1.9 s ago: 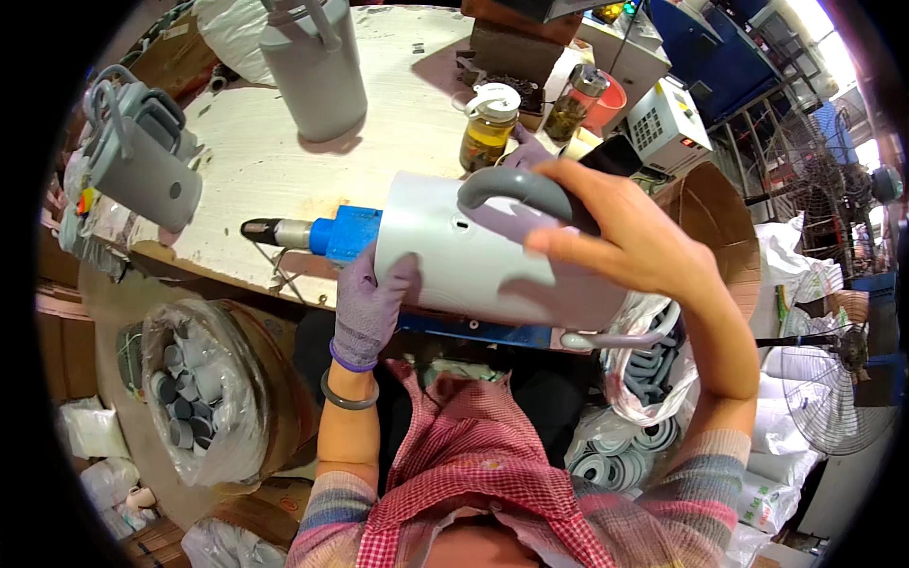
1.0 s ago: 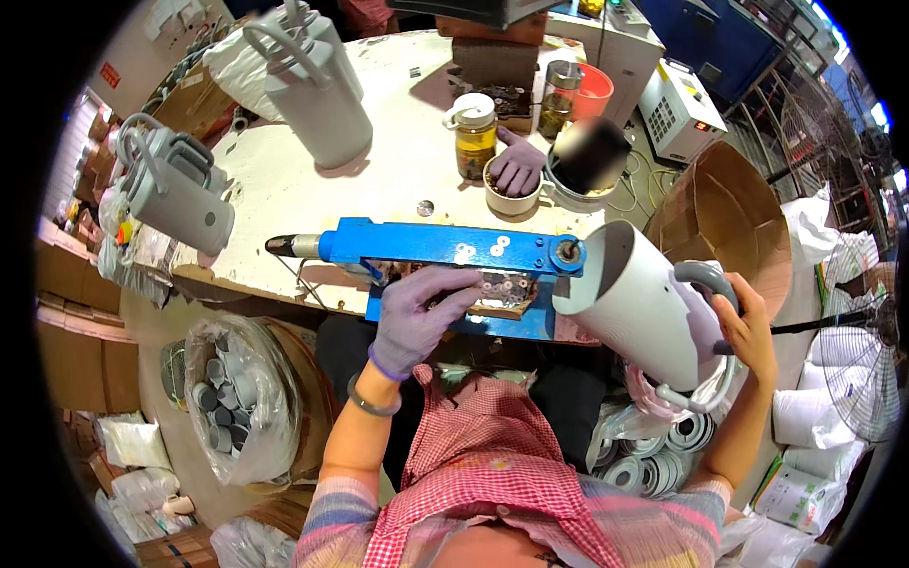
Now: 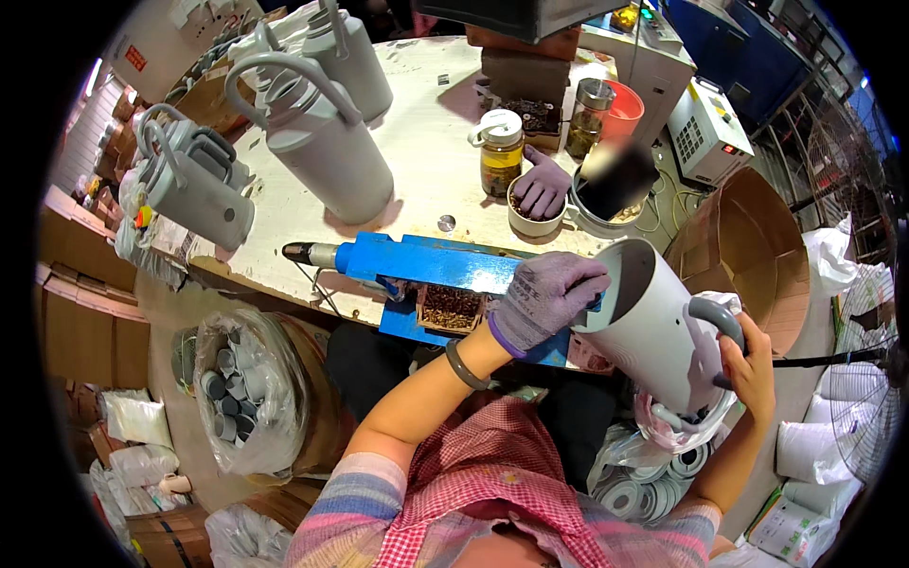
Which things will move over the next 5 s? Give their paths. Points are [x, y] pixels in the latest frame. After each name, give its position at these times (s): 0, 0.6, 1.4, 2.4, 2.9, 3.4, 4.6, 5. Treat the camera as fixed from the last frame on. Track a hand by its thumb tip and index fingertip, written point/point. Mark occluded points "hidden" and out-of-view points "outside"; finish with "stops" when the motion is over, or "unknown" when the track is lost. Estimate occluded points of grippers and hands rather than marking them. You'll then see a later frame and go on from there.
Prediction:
grey plastic thermos shell: [653, 329] [656, 349] [652, 317] [616, 304] [617, 312] [614, 312] [651, 485] [462, 404]
left hand: [603, 287]/[601, 270] [511, 298]/[517, 282] [584, 295]/[586, 246] [559, 282]/[560, 306] [561, 284]/[558, 298] [565, 314]/[572, 290] [582, 435]/[596, 418] [372, 372]/[398, 360]
right hand: [724, 337]/[724, 340] [724, 365]/[727, 365] [722, 286]/[728, 303] [627, 262]/[664, 270] [620, 274]/[659, 276] [620, 283]/[658, 278] [699, 457]/[684, 439] [592, 492]/[615, 493]

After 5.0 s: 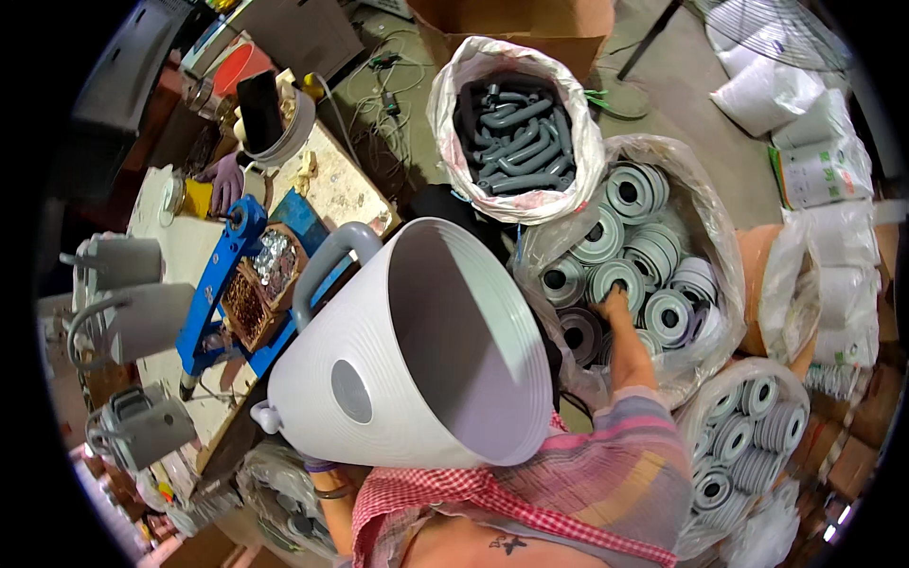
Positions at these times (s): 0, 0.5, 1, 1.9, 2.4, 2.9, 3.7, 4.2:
grey plastic thermos shell: [398, 355] [381, 328] [359, 372] [252, 517] [173, 420] [169, 437] stops
grey plastic thermos shell: [146, 321] [146, 321] [146, 321] [146, 321] [149, 312] [115, 289] [476, 65] [496, 87]
round grey thermos base cap: [618, 285] [618, 254] [448, 276] [264, 447] [212, 420] [204, 429] stops
left hand: [273, 410]/[284, 383] [262, 407]/[275, 378] [267, 447]/[267, 424] outside [119, 432]/[117, 440] [157, 461]/[151, 454] [270, 310]/[254, 297] [258, 303]/[253, 299]
right hand: [594, 304]/[616, 285] [649, 264]/[637, 250] [423, 447]/[377, 364] [235, 431]/[240, 401] [84, 338]/[73, 311] unknown

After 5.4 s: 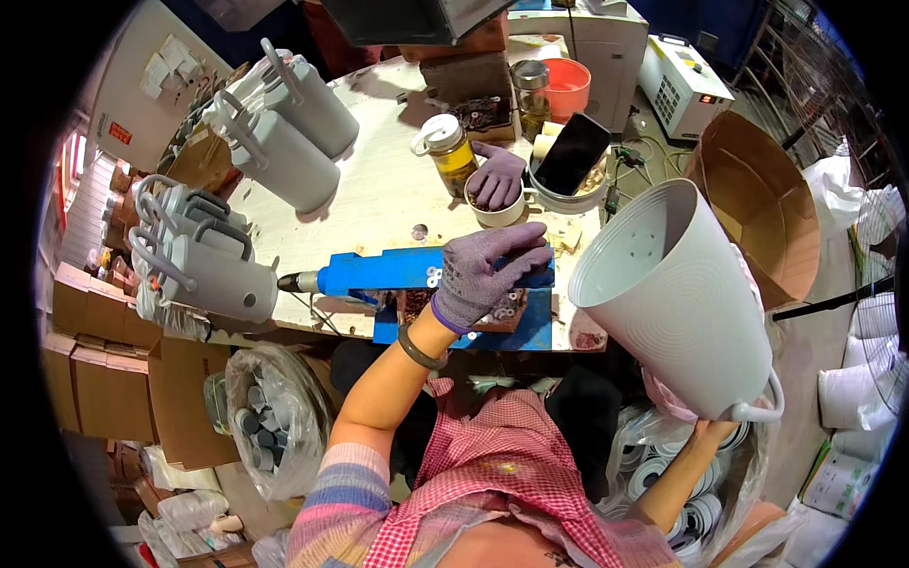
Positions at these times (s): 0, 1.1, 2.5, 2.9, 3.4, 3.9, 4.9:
grey plastic thermos shell: [679, 301] [676, 309] [475, 281] [473, 286] [438, 290] [445, 276] [481, 260]
dark grey side handle: hidden hidden hidden hidden hidden [724, 328] [780, 345]
left hand: [541, 257]/[539, 229] [524, 268]/[529, 241] [361, 299]/[370, 307] [368, 302]/[362, 295] [336, 302]/[340, 293] [345, 296]/[346, 285] [384, 280]/[381, 270]
right hand: [750, 391]/[744, 374] [760, 400]/[757, 379] [614, 274]/[605, 240] [613, 298]/[607, 252] [698, 330]/[703, 317] [714, 349]/[715, 350] [758, 377]/[772, 358]

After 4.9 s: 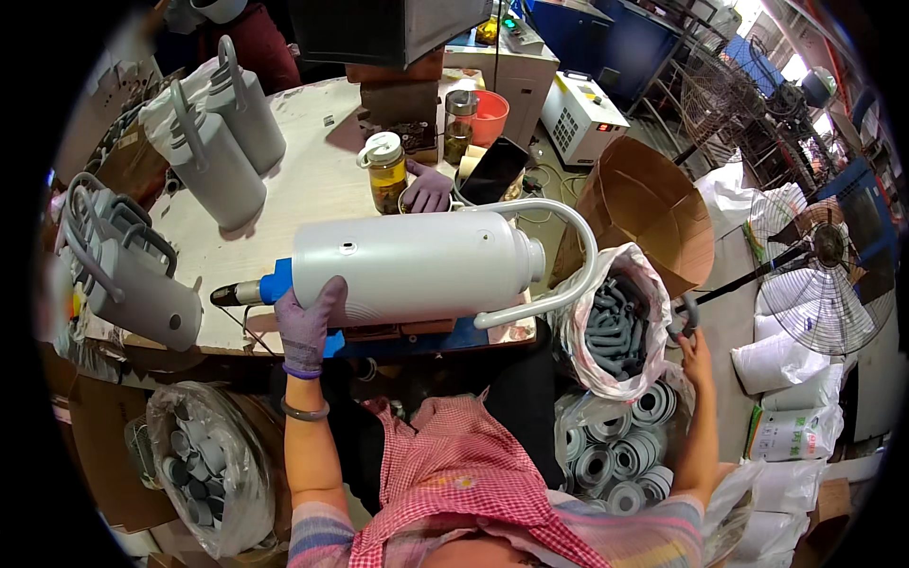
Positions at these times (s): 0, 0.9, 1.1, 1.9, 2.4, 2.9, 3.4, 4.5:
grey plastic thermos shell: [412, 267] [406, 272] [408, 271] [384, 264] [386, 267] [401, 268] [543, 275] [563, 284]
dark grey side handle: [689, 312] [550, 132] [416, 162] [399, 208] [395, 217] [380, 199] [581, 207] [610, 255]
left hand: [335, 281]/[326, 275] [337, 281]/[330, 281] [341, 283]/[333, 280] [346, 290]/[338, 286] [349, 297]/[342, 291] [306, 319]/[304, 300] [379, 309]/[373, 294] [475, 242]/[468, 223]
right hand: [676, 342]/[684, 325] [590, 160]/[556, 174] [443, 172]/[445, 190] [423, 216]/[433, 206] [419, 224]/[431, 211] [373, 217]/[406, 194] [580, 220]/[591, 217] [609, 266]/[616, 260]

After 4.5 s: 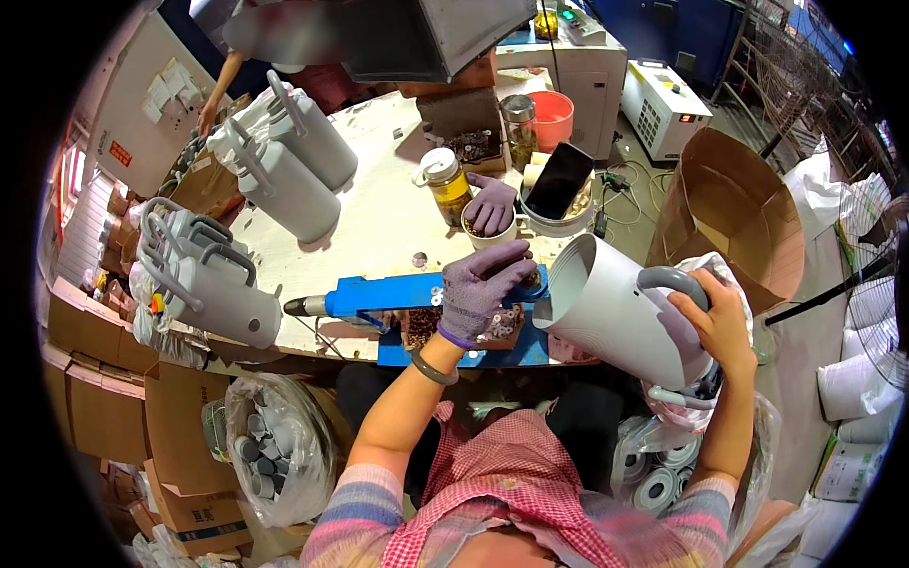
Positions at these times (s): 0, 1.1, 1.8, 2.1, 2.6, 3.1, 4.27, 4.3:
grey plastic thermos shell: [625, 312] [623, 322] [625, 323] [624, 316] [566, 276] [555, 280] [544, 283] [546, 282]
dark grey side handle: [679, 281] [691, 290] [690, 302] [682, 285] [570, 222] [559, 237] [563, 254] [562, 254]
left hand: [529, 266]/[524, 245] [437, 315]/[434, 299] [519, 275]/[522, 260] [511, 275]/[522, 263] [481, 277]/[495, 276] [500, 276]/[512, 287] [507, 281]/[516, 290] [506, 280]/[515, 289]
right hand: [676, 295]/[686, 288] [694, 303]/[697, 298] [688, 316]/[699, 310] [686, 296]/[696, 293] [564, 234]/[599, 225] [547, 241]/[595, 245] [547, 265]/[597, 252] [546, 264]/[596, 252]

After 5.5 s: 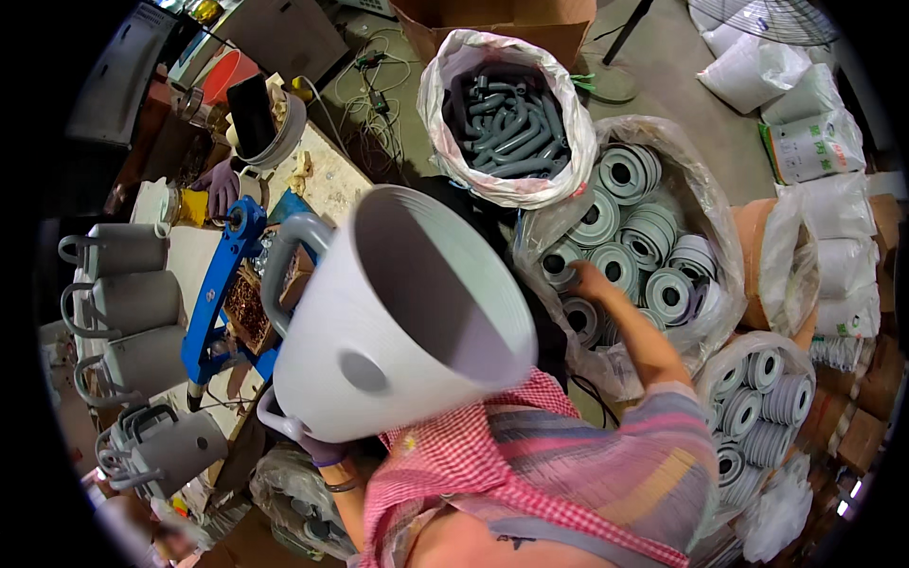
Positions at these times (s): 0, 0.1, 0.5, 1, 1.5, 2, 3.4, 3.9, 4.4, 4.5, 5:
grey plastic thermos shell: [398, 319] [365, 302] [371, 336] [290, 433] [289, 486] [272, 472] [183, 472] [155, 432] [137, 462] [137, 462] hidden
grey plastic thermos shell: [142, 362] [142, 362] [142, 362] [142, 362] [142, 362] [142, 362] [126, 378] [93, 327] [148, 313] [172, 328] [453, 180]
round grey thermos base cap: [562, 266] [559, 265] [591, 247] [358, 332] [309, 439] [280, 355] [219, 461] [193, 426] [164, 457] [164, 457] hidden
dark grey side handle: [281, 256] [281, 253] [275, 277] [244, 322] [272, 369] [192, 477] [153, 430] [132, 393] [121, 428] [121, 428] hidden
left hand: [287, 404]/[282, 381] [283, 403]/[293, 377] [278, 422]/[284, 399] [268, 441]/[275, 421] [291, 459]/[297, 439] outside/[254, 556] [212, 450]/[204, 490] [172, 416]/[167, 453] [201, 449]/[186, 446] [214, 461]/[190, 457] [264, 342]/[247, 326]
right hand: [570, 284]/[570, 267] [552, 288]/[550, 267] [623, 234]/[611, 236] [446, 392]/[409, 318] [434, 471]/[369, 423] [232, 386]/[206, 324] unknown

